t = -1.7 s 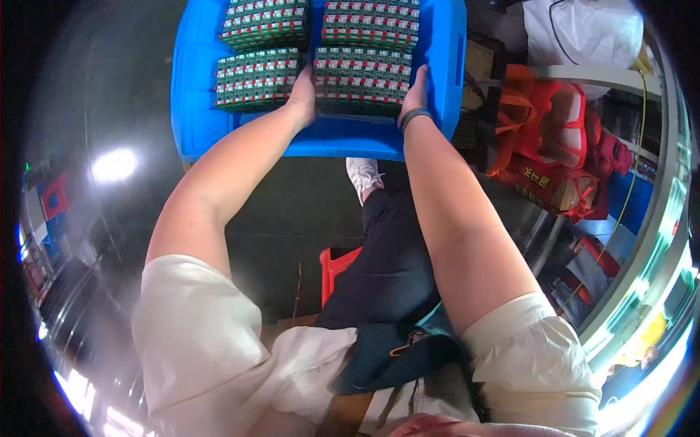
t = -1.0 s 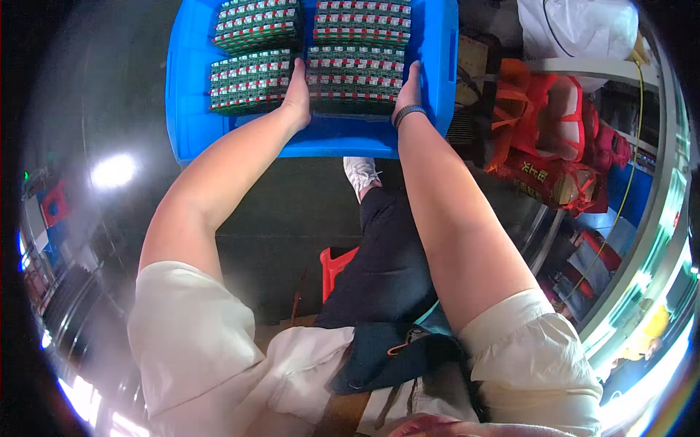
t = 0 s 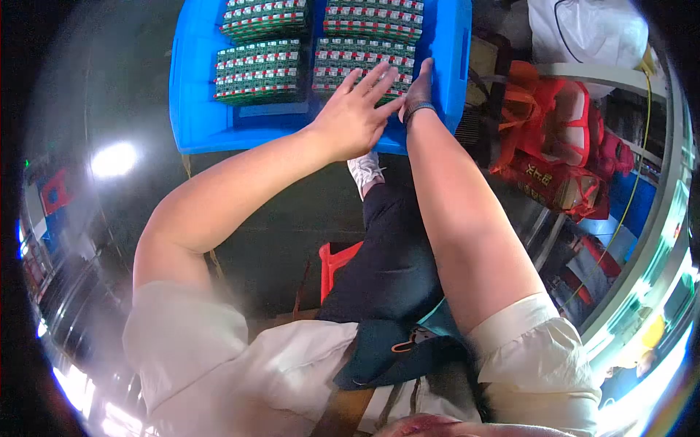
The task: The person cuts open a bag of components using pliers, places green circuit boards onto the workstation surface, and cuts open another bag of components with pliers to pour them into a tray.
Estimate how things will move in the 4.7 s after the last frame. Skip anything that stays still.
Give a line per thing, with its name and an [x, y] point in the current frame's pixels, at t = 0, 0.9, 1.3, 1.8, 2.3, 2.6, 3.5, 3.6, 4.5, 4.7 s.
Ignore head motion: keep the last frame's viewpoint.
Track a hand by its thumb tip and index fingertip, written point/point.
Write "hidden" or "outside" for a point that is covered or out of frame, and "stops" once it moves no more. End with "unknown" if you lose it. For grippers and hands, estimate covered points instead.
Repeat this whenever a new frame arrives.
left hand: [382, 118]/[403, 94] [383, 115]/[401, 92] [386, 115]/[402, 89] [414, 282]/[422, 275] [450, 336]/[458, 330] outside outside [454, 436]/outside [480, 425]/[479, 430] [497, 414]/[498, 417]
right hand: [433, 56]/[417, 65] [431, 53]/[411, 66] [422, 64]/[411, 84] [460, 339]/[466, 325] [467, 418]/[469, 416] [461, 411]/[459, 409] [444, 420]/[448, 421] [441, 430]/[444, 433] [412, 398]/[415, 396] [410, 374]/[412, 372]

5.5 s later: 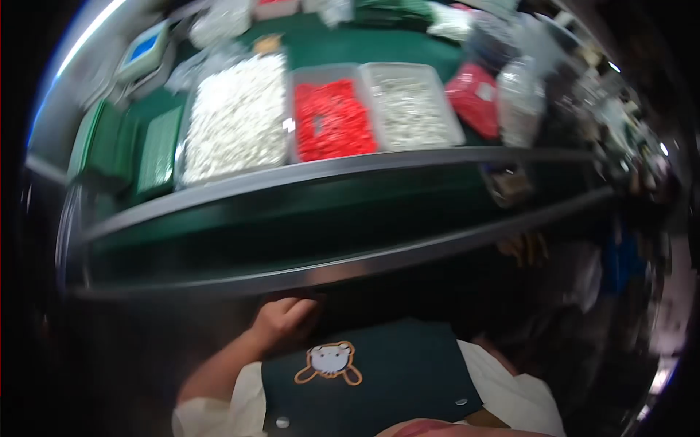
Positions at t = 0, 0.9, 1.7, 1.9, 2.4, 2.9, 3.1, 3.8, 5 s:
clear plastic bag of red components: [474, 98] [470, 110] [484, 67] [502, 38] [323, 343] [342, 313] [348, 310] [344, 307] [373, 300]
left hand: [317, 315]/[323, 305] [287, 301]/[288, 300] [287, 306]/[288, 300] [294, 310]/[290, 305] [333, 391]/[308, 320] [287, 336]/[274, 326] [283, 332]/[270, 326] [305, 326]/[306, 320] [354, 316]/[364, 306]
right hand: [467, 310]/[470, 301] [454, 82]/[452, 83] [520, 46]/[511, 40] [556, 21]/[545, 8] [388, 350]/[354, 341] [535, 246]/[541, 237] [526, 258]/[533, 248] [518, 253]/[523, 244] [530, 257]/[544, 235]

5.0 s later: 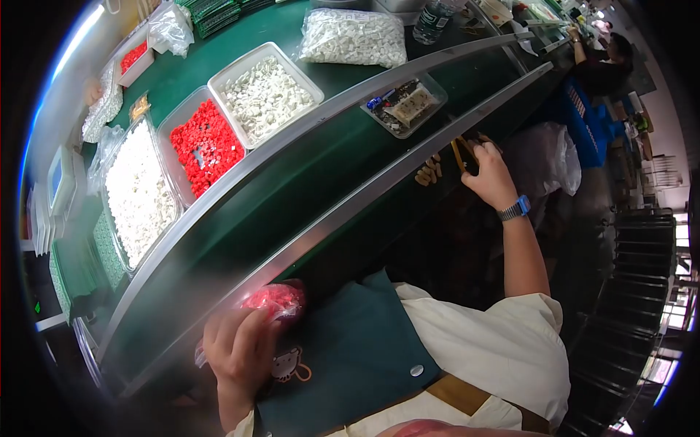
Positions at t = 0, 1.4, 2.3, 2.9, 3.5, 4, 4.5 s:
clear plastic bag of red components: [268, 306] [274, 304] [273, 311] [275, 311] [259, 319] [232, 337] [260, 317]
yellow-handled cutting pliers: [463, 151] [463, 153] [500, 151] [498, 149] [325, 265] [282, 274] [318, 297]
left hand: [266, 322]/[260, 315] [274, 319]/[271, 315] [276, 312]/[265, 310] [268, 309]/[264, 308] [260, 320]/[253, 322] [258, 311]/[255, 311] [292, 329]/[265, 335]
right hand: [466, 172]/[473, 143] [480, 149]/[487, 145] [491, 156]/[505, 144] [490, 150]/[491, 154] [362, 245]/[322, 222] [316, 256]/[254, 229] [342, 267]/[348, 261]

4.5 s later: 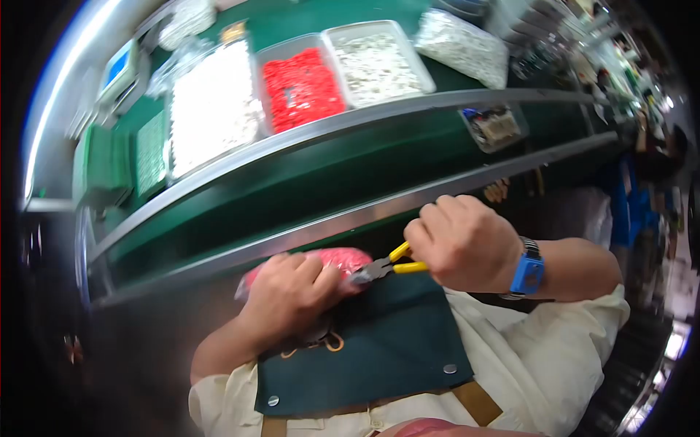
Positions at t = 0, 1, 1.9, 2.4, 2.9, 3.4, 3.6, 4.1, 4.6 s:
clear plastic bag of red components: [320, 265] [336, 263] [222, 313] [264, 321] [257, 347] [241, 334] [230, 266] [206, 79] [237, 69]
yellow-handled cutting pliers: [394, 262] [525, 181] hidden hidden hidden hidden hidden hidden hidden
left hand: [348, 288]/[320, 285] [356, 281]/[328, 268] [267, 316]/[259, 321] [208, 290]/[220, 301] [222, 319]/[229, 331] [191, 340]/[189, 347] [163, 304]/[168, 299] [197, 92]/[207, 69] [235, 74]/[231, 62]
right hand: [427, 241]/[437, 236] [523, 182]/[539, 176] [290, 316]/[294, 310] [295, 311]/[320, 310] [262, 321]/[268, 297] [262, 287]/[258, 281] [232, 205]/[248, 216] [258, 23]/[246, 37] [268, 33]/[257, 37]

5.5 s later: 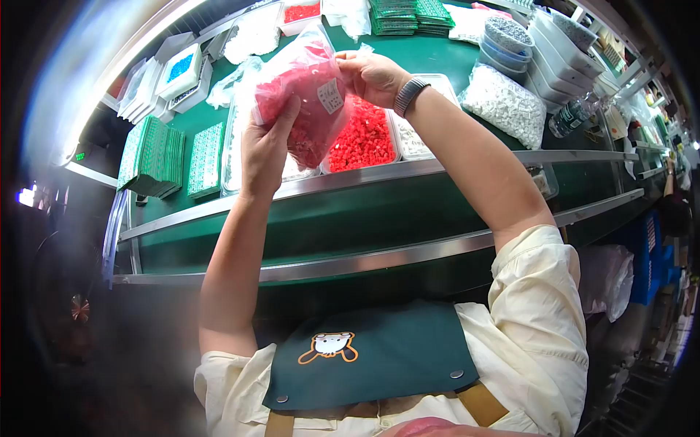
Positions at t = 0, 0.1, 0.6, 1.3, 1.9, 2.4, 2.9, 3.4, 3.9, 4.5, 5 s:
clear plastic bag of red components: [306, 101] [307, 109] [316, 115] [297, 117] [307, 109] [320, 102] [324, 100] [348, 98] [357, 98] [352, 89] [353, 86]
left hand: [294, 100]/[295, 91] [299, 107]/[296, 96] [270, 90]/[289, 81] [244, 90]/[272, 77] [261, 76]/[287, 70] [288, 58]/[306, 60] [292, 54]/[309, 55] [348, 33]/[350, 54] [291, 96]/[311, 119] [316, 67]/[342, 84] [278, 197]/[285, 181]
right hand: [331, 65]/[322, 65] [331, 74]/[322, 74] [336, 83]/[326, 80] [373, 128]/[357, 127] [389, 145]/[361, 154] [396, 134]/[380, 134] [397, 137]/[384, 133] [330, 121]/[337, 64] [375, 80]/[366, 73] [373, 62]/[359, 56] [372, 60]/[358, 56]

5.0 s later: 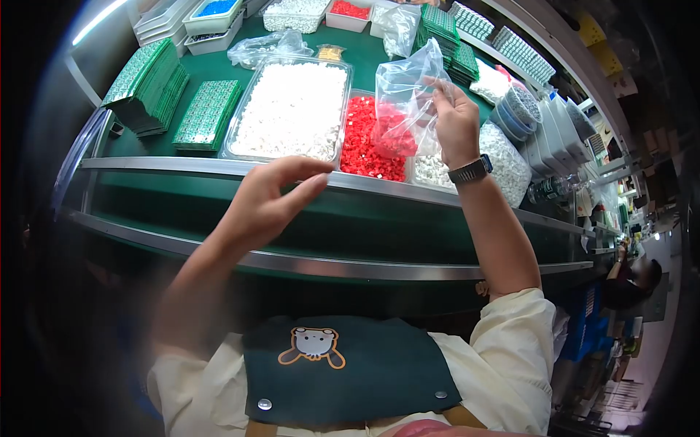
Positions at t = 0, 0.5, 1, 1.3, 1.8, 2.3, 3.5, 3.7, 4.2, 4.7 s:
clear plastic bag of red components: [408, 104] [408, 99] [411, 92] [412, 88] [413, 89] [421, 92] [595, 364] [556, 384] [573, 363] [561, 346]
left hand: [322, 180]/[328, 167] [277, 294]/[280, 287] [279, 288]/[278, 286] [276, 292]/[274, 289] [275, 290]/[271, 289] [275, 292]/[274, 283] [347, 301]/[356, 298] [384, 307]/[397, 306] [430, 323]/[451, 310] [410, 309]/[415, 289]
right hand: [436, 90]/[424, 80] [435, 88]/[422, 76] [436, 80]/[426, 69] [439, 76]/[430, 64] [441, 93]/[435, 76] [447, 115]/[446, 93] [587, 375]/[587, 373] [551, 389]/[551, 385] [563, 367]/[561, 365] [558, 351]/[558, 355]

